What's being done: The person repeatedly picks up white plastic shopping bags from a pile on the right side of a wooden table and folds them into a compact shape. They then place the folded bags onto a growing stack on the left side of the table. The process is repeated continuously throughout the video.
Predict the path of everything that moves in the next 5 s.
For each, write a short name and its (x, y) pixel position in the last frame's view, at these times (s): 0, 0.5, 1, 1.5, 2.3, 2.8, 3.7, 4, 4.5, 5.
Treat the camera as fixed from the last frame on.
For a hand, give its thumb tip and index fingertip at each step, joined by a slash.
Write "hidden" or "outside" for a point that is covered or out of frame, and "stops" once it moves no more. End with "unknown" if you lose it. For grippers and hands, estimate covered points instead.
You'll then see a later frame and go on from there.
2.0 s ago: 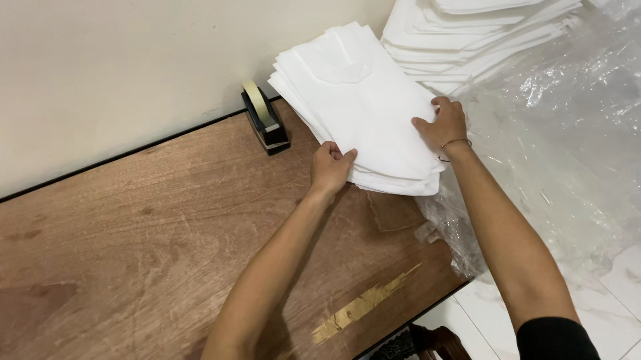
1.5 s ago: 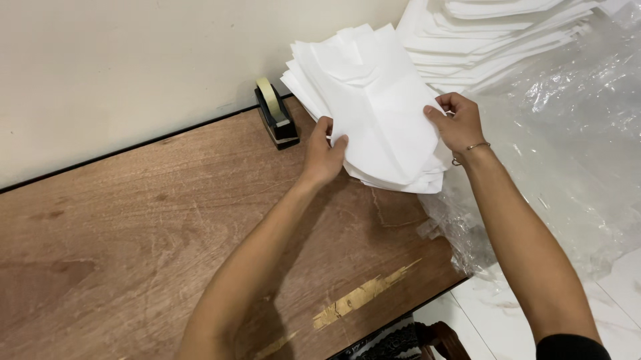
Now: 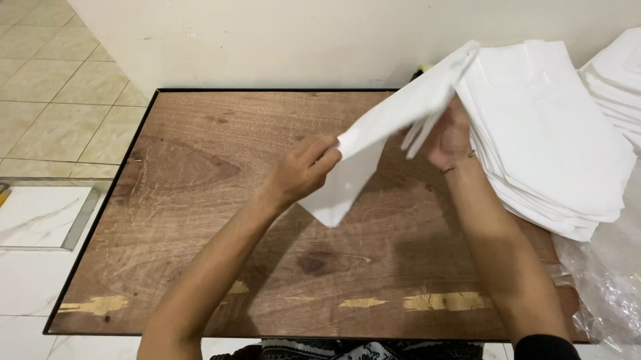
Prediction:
white tote bag: (381, 135) (342, 156) (356, 166) (361, 165) (368, 168) stops
white tote bag: (546, 128) (546, 128) (546, 128) (546, 128) (546, 128) (546, 128) (542, 121) (564, 113) (525, 156) (370, 219)
left hand: (332, 149)/(337, 155) (289, 170)/(303, 152) (306, 166)/(315, 148) (335, 173)/(323, 153) (334, 170)/(322, 150) (378, 163)/(375, 146) (516, 139)/(493, 133) (524, 97)/(529, 92) (357, 104)/(363, 106) (307, 151)/(326, 144)
right hand: (423, 103)/(414, 106) (396, 243)/(395, 253) (408, 256)/(436, 281) (388, 206)/(394, 184) (376, 226)/(376, 192) (517, 145)/(531, 136) (586, 163)/(598, 166) (590, 144)/(612, 145) (629, 134)/(540, 129) (446, 161)/(406, 164)

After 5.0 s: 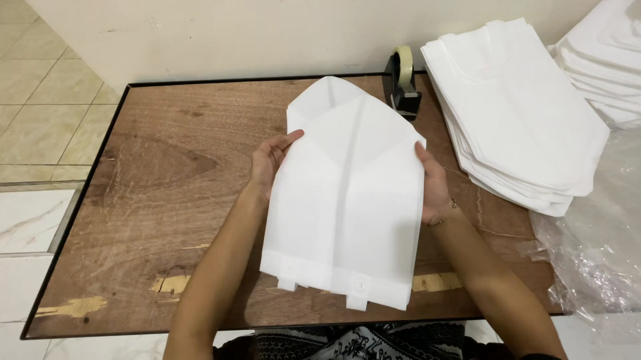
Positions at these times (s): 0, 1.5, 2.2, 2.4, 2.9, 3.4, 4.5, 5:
white tote bag: (348, 205) (340, 149) stops
white tote bag: (519, 105) (519, 105) (519, 105) (519, 105) (515, 92) (531, 90) (385, 147) (332, 127)
left hand: (282, 140)/(303, 132) (310, 151)/(304, 135) (311, 149)/(303, 138) (324, 139)/(318, 127) (477, 130)/(457, 123) (474, 127)/(457, 122) (301, 83)/(333, 79) (288, 130)/(276, 106)
right hand: (419, 142)/(381, 148) (376, 192)/(378, 166) (383, 183)/(383, 164) (434, 149)/(434, 144) (553, 132)/(593, 125) (617, 112)/(629, 107) (469, 117)/(483, 96) (390, 195)/(381, 171)

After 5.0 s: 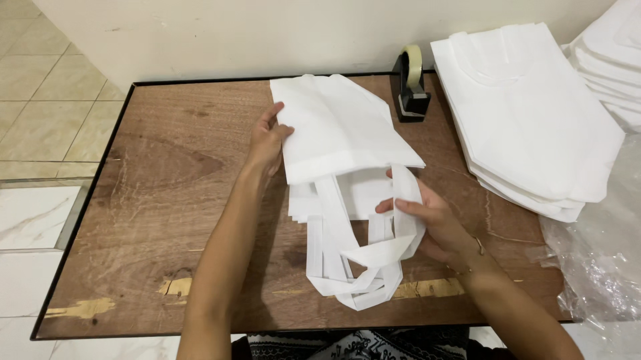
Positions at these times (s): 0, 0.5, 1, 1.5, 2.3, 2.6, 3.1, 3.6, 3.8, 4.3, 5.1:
white tote bag: (340, 130) (341, 148) (348, 152) (346, 150) (349, 153) (349, 153) (349, 153) (349, 153) (349, 153) hidden hidden
white tote bag: (528, 112) (528, 112) (528, 112) (528, 112) (528, 112) (529, 104) (523, 58) (415, 136) (384, 108) (346, 146) (350, 152)
left hand: (295, 132)/(283, 107) (294, 154)/(293, 137) (305, 160)/(302, 143) (312, 154)/(303, 141) (435, 143)/(429, 127) (483, 135)/(460, 121) (429, 81)/(423, 71) (341, 63)/(333, 55) (307, 75)/(294, 51) (300, 123)/(294, 106) (331, 137)/(318, 122)
right hand: (400, 201)/(390, 175) (383, 280)/(369, 254) (401, 287)/(381, 276) (381, 170)/(392, 155) (555, 127)/(598, 121) (558, 141)/(593, 125) (546, 121)/(562, 109) (505, 135)/(437, 135) (510, 164)/(394, 199) (386, 254)/(397, 211) (376, 215)/(376, 193)

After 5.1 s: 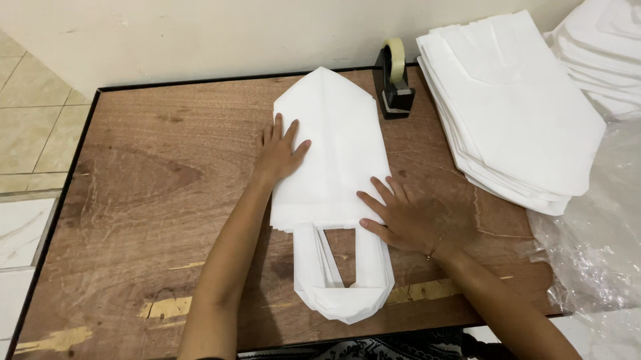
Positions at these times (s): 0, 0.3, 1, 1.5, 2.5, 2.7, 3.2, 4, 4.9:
white tote bag: (513, 102) (513, 102) (508, 98) (495, 106) (342, 135) (335, 138) (329, 150) (327, 152) (332, 156)
left hand: (310, 140)/(296, 124) (349, 132)/(344, 111) (483, 130)/(453, 116) (450, 99)/(432, 74) (295, 133)/(288, 117) (287, 141)/(277, 115) (285, 161)/(275, 136) (297, 160)/(282, 141) (409, 130)/(396, 107)
right hand: (360, 220)/(360, 196) (465, 145)/(472, 129) (572, 126)/(599, 116) (538, 132)/(561, 114) (383, 201)/(370, 187) (373, 219)/(369, 192) (386, 257)/(404, 201) (363, 200)/(376, 176) (499, 117)/(514, 103)

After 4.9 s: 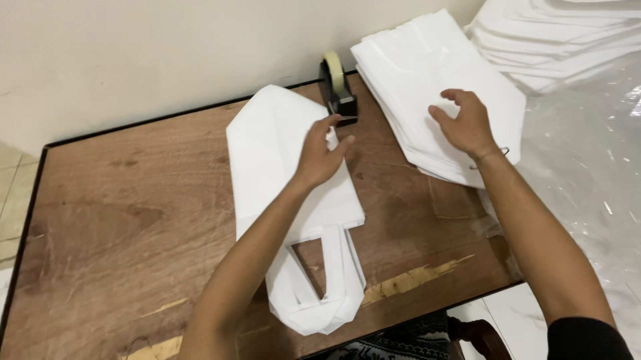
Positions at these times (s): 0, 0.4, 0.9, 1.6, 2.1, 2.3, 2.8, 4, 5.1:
white tote bag: (439, 92) (437, 88) (433, 89) (388, 120) (289, 195) (276, 178) (278, 169) (299, 176) (299, 176)
left hand: (351, 136)/(336, 116) (419, 123)/(397, 117) (392, 96)/(372, 101) (241, 100)/(251, 72) (237, 161)/(238, 145) (243, 146)/(224, 122) (241, 152)/(230, 134) (369, 143)/(358, 125) (402, 118)/(386, 119)
right hand: (432, 109)/(444, 94) (492, 105)/(515, 94) (493, 97)/(495, 91) (462, 94)/(421, 91) (401, 183)/(325, 194) (382, 232)/(320, 247) (339, 275)/(345, 221) (443, 114)/(457, 100) (483, 95)/(487, 81)

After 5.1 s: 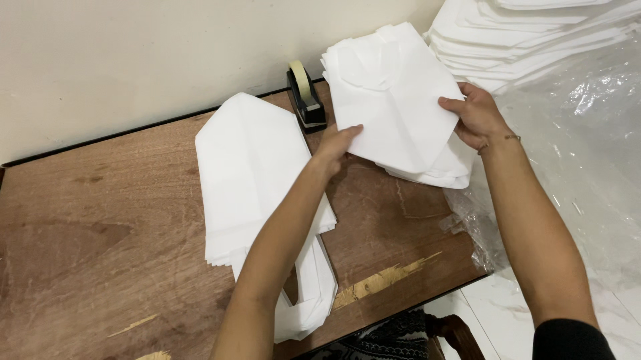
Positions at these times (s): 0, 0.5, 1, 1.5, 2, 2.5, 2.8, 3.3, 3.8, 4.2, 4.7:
white tote bag: (393, 102) (372, 65) (263, 158) (250, 174) (257, 171) (250, 177) stops
white tote bag: (448, 160) (448, 160) (448, 160) (448, 160) (448, 160) (448, 160) (448, 160) (448, 160) (400, 100) (394, 107) (366, 118)
left hand: (363, 123)/(351, 125) (293, 99)/(298, 85) (192, 148)/(200, 131) (204, 167)/(199, 147) (206, 170)/(195, 163) (217, 184)/(197, 176) (220, 191)/(200, 179) (279, 151)/(266, 131) (378, 128)/(361, 125) (364, 131)/(362, 123) (326, 119)/(325, 96)
right hand: (437, 100)/(441, 85) (480, 73)/(412, 82) (383, 169)/(306, 226) (303, 289)/(318, 222) (326, 213)/(326, 196) (304, 188)/(315, 174) (306, 194)/(316, 172) (408, 108)/(417, 99) (444, 114)/(468, 100) (431, 120)/(450, 109) (417, 132)/(417, 119)

